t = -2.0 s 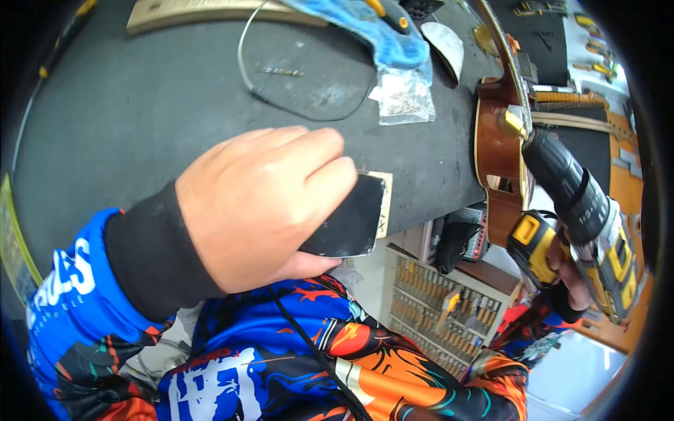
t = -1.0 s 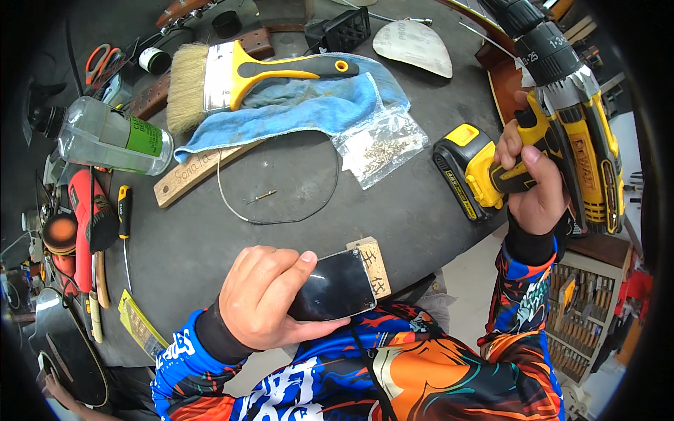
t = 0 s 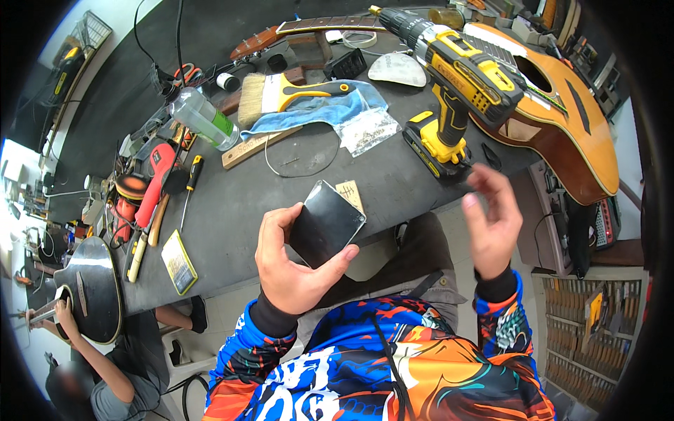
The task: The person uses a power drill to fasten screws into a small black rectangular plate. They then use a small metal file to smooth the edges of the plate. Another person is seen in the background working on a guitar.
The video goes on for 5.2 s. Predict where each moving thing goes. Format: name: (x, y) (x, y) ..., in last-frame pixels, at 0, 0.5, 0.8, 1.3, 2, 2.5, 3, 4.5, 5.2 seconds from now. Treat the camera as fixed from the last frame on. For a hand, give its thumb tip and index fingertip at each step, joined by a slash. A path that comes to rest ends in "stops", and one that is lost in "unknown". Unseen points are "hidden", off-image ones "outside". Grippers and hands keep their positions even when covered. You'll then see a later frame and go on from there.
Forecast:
black curved rectangular plate: (324, 224) (343, 269) (338, 264) (330, 260) (329, 256) (323, 256) (319, 255) (365, 271) (365, 268)
left hand: (345, 248)/(301, 207) (365, 297)/(314, 249) (361, 294)/(309, 246) (351, 287)/(298, 241) (341, 283)/(295, 236) (338, 284)/(290, 239) (338, 280)/(288, 237) (315, 237)/(327, 244) (272, 225)/(302, 223)
right hand: (467, 197)/(476, 170) (390, 277)/(392, 256) (380, 271)/(384, 249) (371, 264)/(372, 244) (374, 252)/(366, 251) (394, 235)/(394, 242) (436, 214)/(443, 200) (382, 245)/(384, 250) (385, 246)/(387, 249)

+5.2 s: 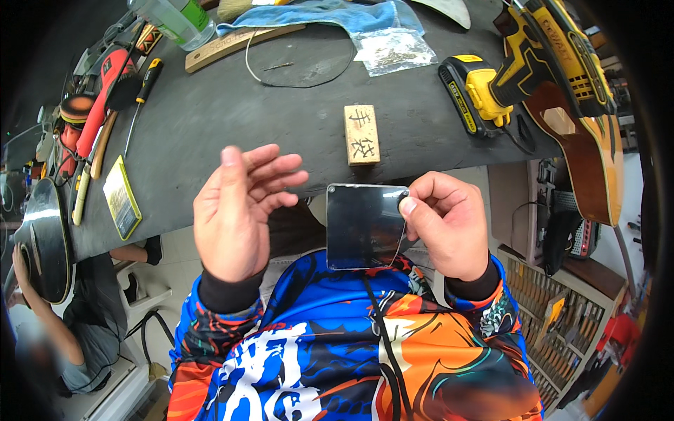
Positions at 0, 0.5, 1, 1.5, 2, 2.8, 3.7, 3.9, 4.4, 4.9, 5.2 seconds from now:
black curved rectangular plate: (365, 226) (355, 229) (320, 196) (357, 169) (357, 168) (328, 177) (329, 191) (329, 191) (329, 201) (326, 213) (326, 215)
left hand: (243, 152)/(287, 152) (344, 242)/(343, 233) (300, 213)/(300, 202) (317, 254)/(315, 266) (316, 211)/(333, 218) (304, 210)/(321, 218) (297, 218)/(316, 230) (297, 219)/(316, 232) (294, 224)/(310, 244) (292, 223)/(303, 255) (290, 221)/(303, 253)
right hand: (398, 203)/(398, 207) (389, 206)/(392, 213) (362, 241)/(369, 231) (394, 207)/(389, 211) (399, 203)/(390, 211) (441, 191)/(439, 190) (376, 230)/(377, 214) (376, 233)/(377, 217) (372, 237)/(375, 224) stops

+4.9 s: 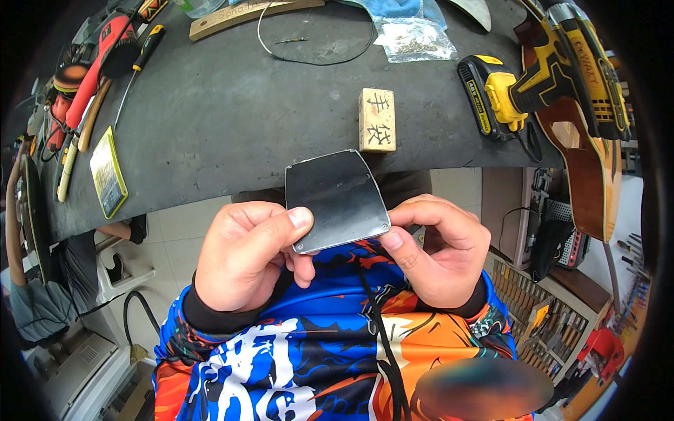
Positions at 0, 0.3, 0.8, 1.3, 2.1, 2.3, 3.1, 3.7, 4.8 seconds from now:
black curved rectangular plate: (335, 200) (334, 203) (334, 206) (335, 205) (343, 187) (340, 185) (339, 175) (275, 128) (279, 126)
left hand: (297, 208)/(305, 245) (295, 206)/(306, 242) (293, 207)/(307, 241) (294, 202)/(306, 240) (319, 219)/(320, 253) (328, 231)/(324, 260) (324, 224)/(322, 251) (261, 156)/(252, 168) (333, 232)/(362, 218)
right hand: (379, 234)/(385, 218) (378, 233)/(384, 217) (378, 231)/(385, 218) (379, 229)/(385, 216) (394, 230)/(395, 219) (397, 225)/(396, 218) (401, 222)/(393, 210) (393, 214)/(391, 214) (550, 271)/(535, 217)

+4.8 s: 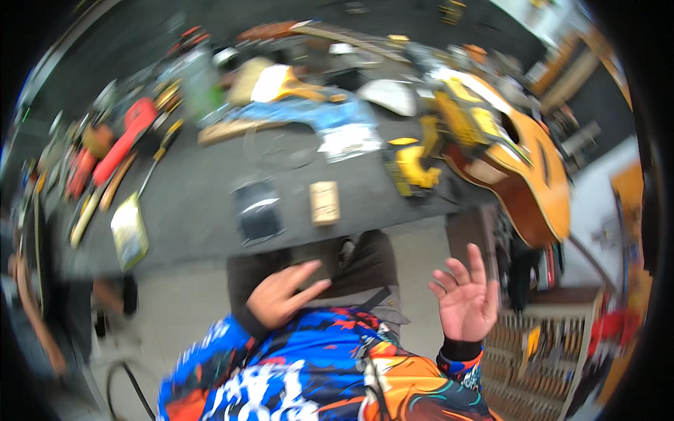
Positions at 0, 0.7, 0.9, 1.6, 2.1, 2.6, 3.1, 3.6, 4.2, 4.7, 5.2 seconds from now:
yellow and black cordless drill: (448, 121) (420, 127) (430, 119) (396, 78) (408, 89) stops
black curved rectangular plate: (258, 212) (258, 212) (258, 212) (258, 212) (258, 212) (258, 212) (258, 212) (258, 212) (258, 212) (251, 209) (325, 176)
left hand: (304, 297)/(324, 281) (177, 224)/(155, 203) (183, 225)/(159, 204) (179, 222)/(160, 202) (180, 221)/(165, 201) (180, 218)/(167, 198) (181, 219)/(170, 200) (189, 219)/(178, 200) (215, 214)/(255, 187) (221, 219)/(256, 180) (286, 201)/(318, 142)
right hand: (489, 278)/(462, 244) (391, 152)/(410, 135) (398, 134)/(404, 125) (373, 97)/(389, 99) (419, 207)/(435, 193) (402, 251)/(413, 241) (367, 262)/(377, 248) stops

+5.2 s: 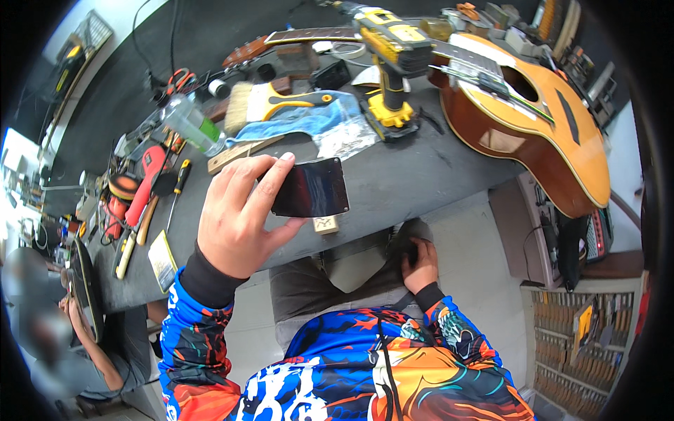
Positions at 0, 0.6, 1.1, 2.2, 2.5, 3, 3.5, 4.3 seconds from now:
black curved rectangular plate: (309, 188) (394, 252) (388, 265) (333, 265) (339, 270) (330, 279) (333, 278) (337, 287)
left hand: (286, 216)/(292, 158) (387, 247)/(393, 232) (346, 300)/(360, 221) (313, 285)/(327, 230) (320, 293)/(333, 233) (283, 283)/(350, 246) (287, 287)/(353, 248) (304, 299)/(348, 262)
right hand: (408, 257)/(414, 239) (430, 292)/(448, 256) (411, 314)/(408, 309) (354, 318)/(350, 308) (357, 319)/(351, 308) (350, 336)/(335, 328) (349, 351)/(343, 347) (360, 388)/(338, 355)

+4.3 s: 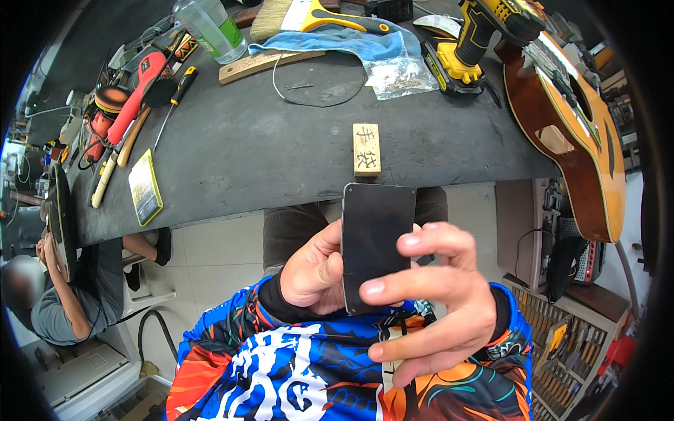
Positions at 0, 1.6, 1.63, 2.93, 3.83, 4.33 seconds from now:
black curved rectangular plate: (377, 247) (392, 264) (392, 264) (390, 276) (371, 272) (371, 265)
left hand: (335, 258)/(387, 217) (383, 298)/(402, 227) (383, 298)/(402, 228) (369, 299)/(402, 248) (304, 252)/(396, 242) (295, 241)/(389, 234)
right hand: (388, 376)/(374, 337) (403, 246)/(406, 229) (403, 247)/(405, 230) (402, 247)/(401, 235) (410, 244)/(420, 221) (401, 273)/(417, 244)

